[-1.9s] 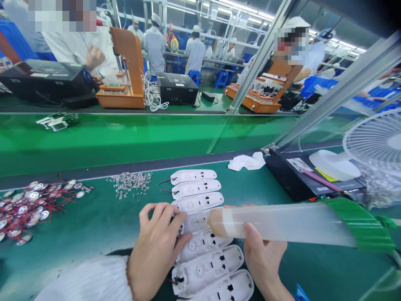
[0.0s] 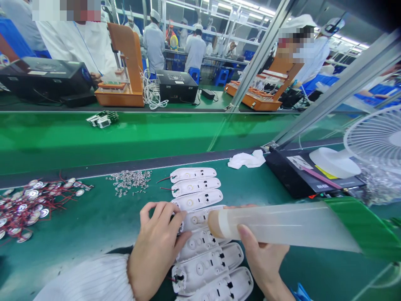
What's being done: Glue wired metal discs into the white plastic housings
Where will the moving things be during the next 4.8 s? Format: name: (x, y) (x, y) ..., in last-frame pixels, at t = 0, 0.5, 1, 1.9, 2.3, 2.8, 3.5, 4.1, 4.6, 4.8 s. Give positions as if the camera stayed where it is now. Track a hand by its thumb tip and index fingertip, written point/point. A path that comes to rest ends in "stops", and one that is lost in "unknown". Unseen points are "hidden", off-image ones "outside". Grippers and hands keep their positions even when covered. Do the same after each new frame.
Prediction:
large glue syringe with green cap: (296, 226) (297, 225) (301, 217) (302, 260) (299, 258) (306, 257) (306, 261) (309, 259) (303, 249) (309, 252)
left hand: (184, 223)/(189, 217) (184, 222)/(189, 217) (185, 225)/(189, 216) (189, 245)/(193, 239) stops
right hand: (235, 217)/(239, 208) (237, 216)/(241, 205) (267, 212)/(257, 202) (236, 250)/(232, 225) (235, 251)/(230, 227) (238, 248)/(236, 225) (233, 249)/(231, 226) (242, 250)/(238, 225) (244, 246)/(245, 223) unknown

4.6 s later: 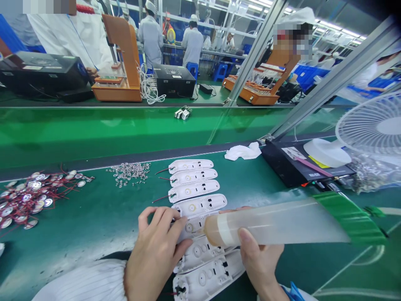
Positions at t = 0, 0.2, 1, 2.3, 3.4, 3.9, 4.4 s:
large glue syringe with green cap: (289, 224) (294, 226) (316, 236) (304, 270) (306, 272) (308, 268) (309, 264)
left hand: (187, 228)/(190, 221) (186, 228)/(190, 222) (201, 293)/(191, 261) (202, 292)/(192, 267) (200, 295)/(191, 268) (200, 290)/(191, 267) (202, 290)/(192, 269)

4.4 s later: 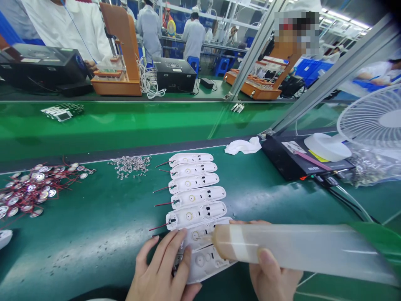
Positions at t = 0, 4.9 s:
large glue syringe with green cap: (304, 248) (269, 161)
right hand: (261, 242)/(256, 223) (248, 158)/(248, 163)

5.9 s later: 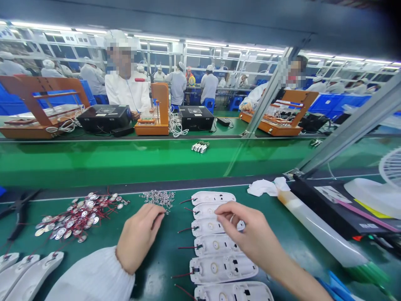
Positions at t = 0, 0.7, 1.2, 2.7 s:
bunch of metal discs with red wires: (80, 215) (89, 214) (120, 221) (115, 222)
left hand: (163, 216)/(167, 218) (94, 216)/(93, 212) (121, 214)/(127, 216) (120, 233)/(123, 232)
right hand: (221, 217)/(216, 223) (235, 219)/(235, 219) (233, 223)/(233, 222) (168, 254)/(162, 266)

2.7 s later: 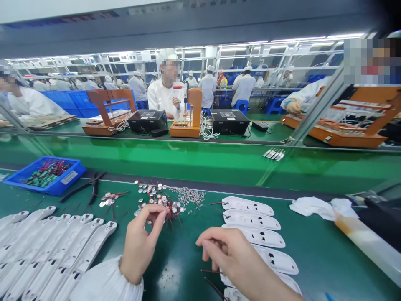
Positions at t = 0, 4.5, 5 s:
metal disc with red and black wires: hidden (231, 244) (240, 252)
left hand: (163, 213)/(164, 212) (229, 244)/(229, 241) (228, 252)/(228, 248)

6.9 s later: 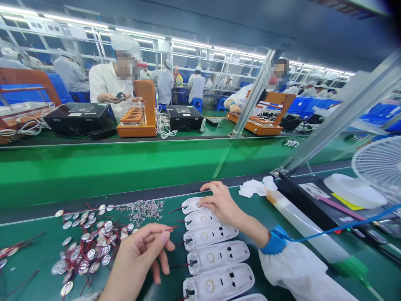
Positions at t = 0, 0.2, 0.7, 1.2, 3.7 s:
metal disc with red and black wires: (169, 230) (173, 238) (190, 268) (216, 218) (205, 226)
left hand: (174, 231)/(172, 233) (177, 240)/(178, 237) (184, 268)/(183, 272) (119, 237)/(122, 241) (108, 230)/(117, 227)
right hand: (204, 203)/(200, 207) (204, 203)/(198, 206) (197, 262)/(189, 273) (217, 213)/(217, 220) unknown

